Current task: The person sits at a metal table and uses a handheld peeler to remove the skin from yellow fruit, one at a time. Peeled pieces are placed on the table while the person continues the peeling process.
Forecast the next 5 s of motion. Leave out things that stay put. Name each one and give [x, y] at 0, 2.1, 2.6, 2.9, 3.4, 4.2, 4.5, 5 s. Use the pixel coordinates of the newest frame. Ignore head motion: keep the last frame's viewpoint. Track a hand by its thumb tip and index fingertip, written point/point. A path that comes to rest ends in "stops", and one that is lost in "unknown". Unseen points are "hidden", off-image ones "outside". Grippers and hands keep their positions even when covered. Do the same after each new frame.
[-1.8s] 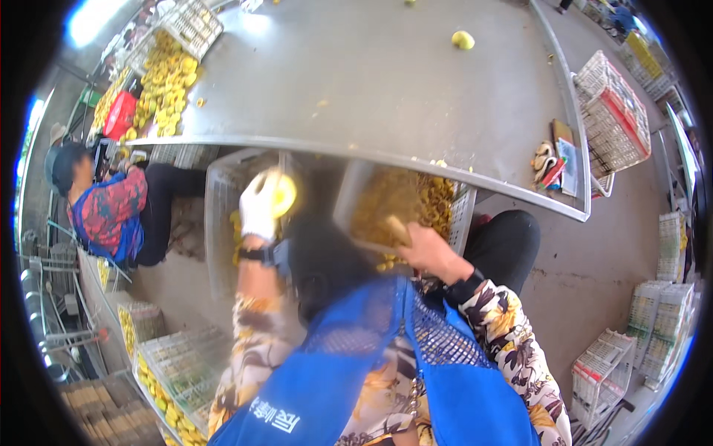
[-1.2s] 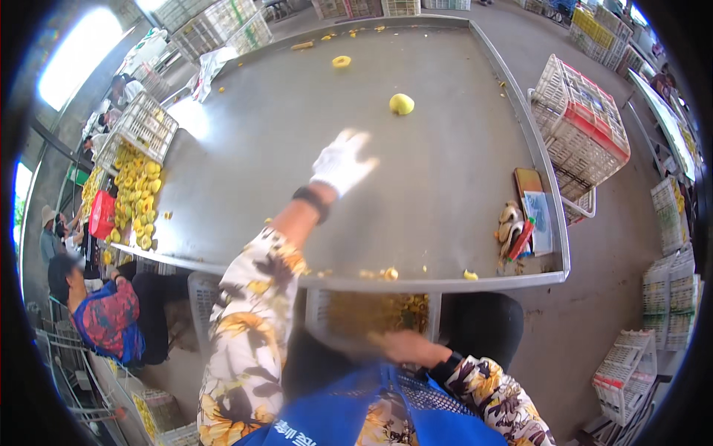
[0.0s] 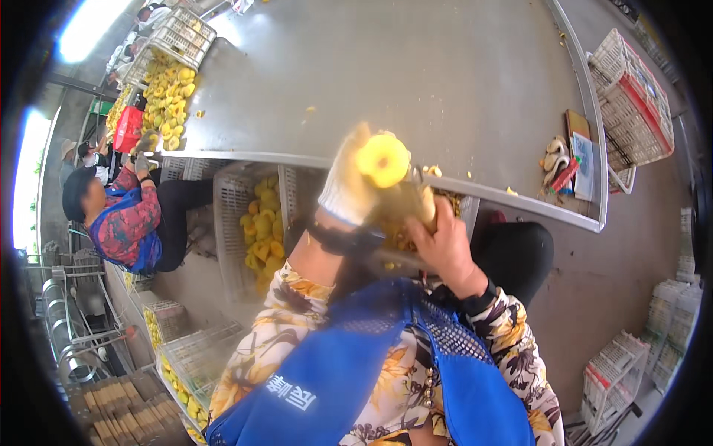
wooden-handled peeler: [426, 201] [411, 239] [398, 242] [383, 247] [413, 226] [404, 236] [401, 240] hidden
yellow peach half: [383, 159] [398, 220] [393, 216] [389, 221] [391, 242] [387, 221] [391, 225] [403, 213]
left hand: [359, 125]/[390, 136] [387, 208]/[395, 195] [388, 195]/[395, 193] [372, 191]/[397, 199] [373, 186]/[411, 217] [369, 198]/[384, 197] [380, 207]/[389, 199] [399, 198]/[404, 192]
right hand: [409, 220]/[427, 198] [412, 267]/[421, 259] [397, 264]/[407, 255] [389, 271]/[395, 256] [395, 242]/[406, 216] [407, 257]/[415, 247] [404, 266]/[414, 260] [412, 256]/[412, 248]

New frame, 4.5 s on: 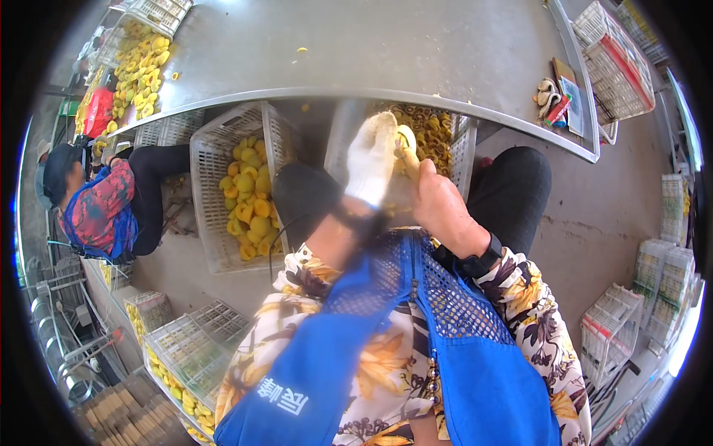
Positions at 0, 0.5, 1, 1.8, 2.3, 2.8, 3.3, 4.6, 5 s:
wooden-handled peeler: [410, 162] hidden hidden [425, 136] [423, 137] [415, 146] stops
yellow peach half: [401, 143] [411, 133] [410, 120] [404, 115] [412, 117] [414, 122] [415, 128] [395, 132] [405, 126]
left hand: [390, 121]/[396, 117] [406, 117]/[410, 112] [410, 101]/[406, 103] [371, 82]/[396, 91] [390, 86]/[408, 93] [410, 100]/[414, 99] [412, 106]/[415, 107] [364, 99]/[385, 108] [396, 105]/[399, 106]
right hand: [415, 190]/[426, 183] [419, 184]/[418, 177] [404, 169]/[412, 160] [424, 160]/[438, 150] [424, 170]/[431, 160] [411, 182]/[421, 166] [408, 182]/[415, 171] [418, 173]/[424, 162] [415, 173]/[423, 165]

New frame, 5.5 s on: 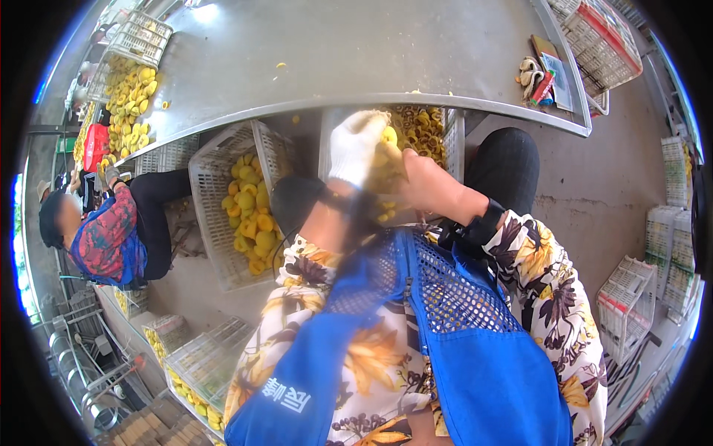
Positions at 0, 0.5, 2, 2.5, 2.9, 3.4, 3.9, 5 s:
wooden-handled peeler: [396, 155] [396, 156] hidden [384, 144] [378, 151] [381, 156] [382, 161] [382, 162]
left hand: [384, 121]/[384, 119] [375, 106]/[385, 119] [376, 129]/[378, 127] [371, 111]/[378, 114] [357, 113]/[366, 114] [356, 119]/[364, 121] [357, 123]/[363, 124] [358, 125]/[365, 127]
right hand: [395, 189]/[406, 167] [390, 181]/[399, 174] [386, 200]/[392, 195] [383, 172]/[391, 164] [373, 175]/[386, 175] [376, 176]/[387, 172] [378, 178]/[390, 178] [380, 181]/[389, 184]

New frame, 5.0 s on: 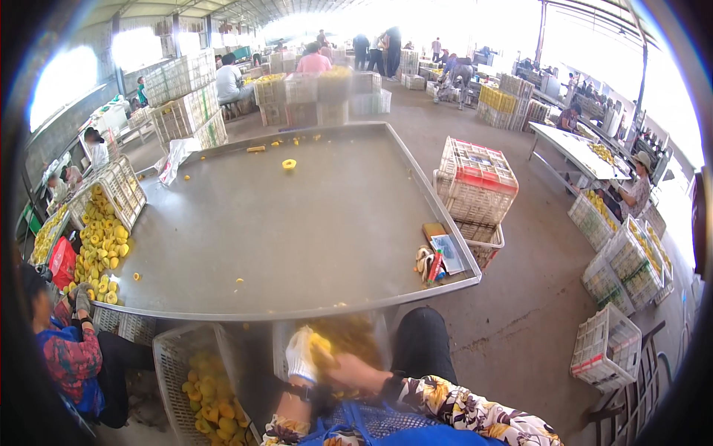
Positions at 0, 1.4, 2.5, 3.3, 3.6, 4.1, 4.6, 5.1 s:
right hand: [327, 371]/[335, 372] [327, 372]/[335, 374] [342, 377]/[344, 367] [331, 371]/[337, 366] [326, 377]/[331, 373] [318, 374]/[324, 371] [328, 377]/[330, 375] [327, 377]/[329, 379]

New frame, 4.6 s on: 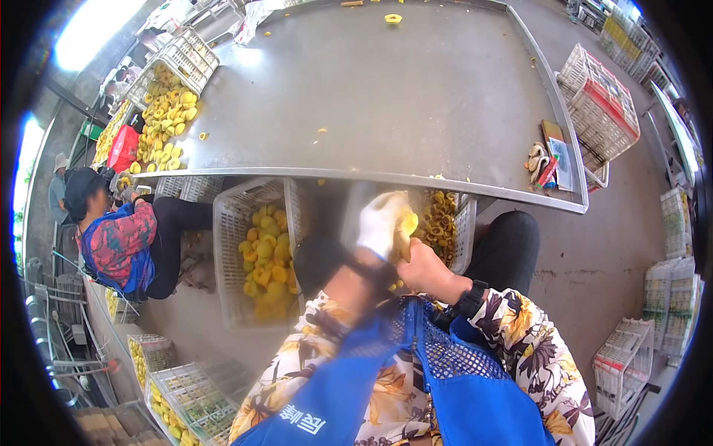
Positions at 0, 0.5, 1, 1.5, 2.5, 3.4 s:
wooden-handled peeler: [404, 244] [408, 238] [409, 240] [407, 240] [422, 225] [429, 209]
yellow peach half: [408, 223] [408, 213] [410, 213] [409, 212] [379, 216] hidden
left hand: [399, 196]/[404, 195] [399, 193]/[409, 195] [392, 191]/[404, 192] [390, 185]/[403, 193] [348, 201]/[376, 203] [251, 281]/[255, 284]
right hand: [401, 259]/[404, 256] [401, 259]/[402, 262] [399, 264]/[399, 259] [402, 261]/[403, 256] [417, 236]/[425, 226] [420, 222]/[432, 204]

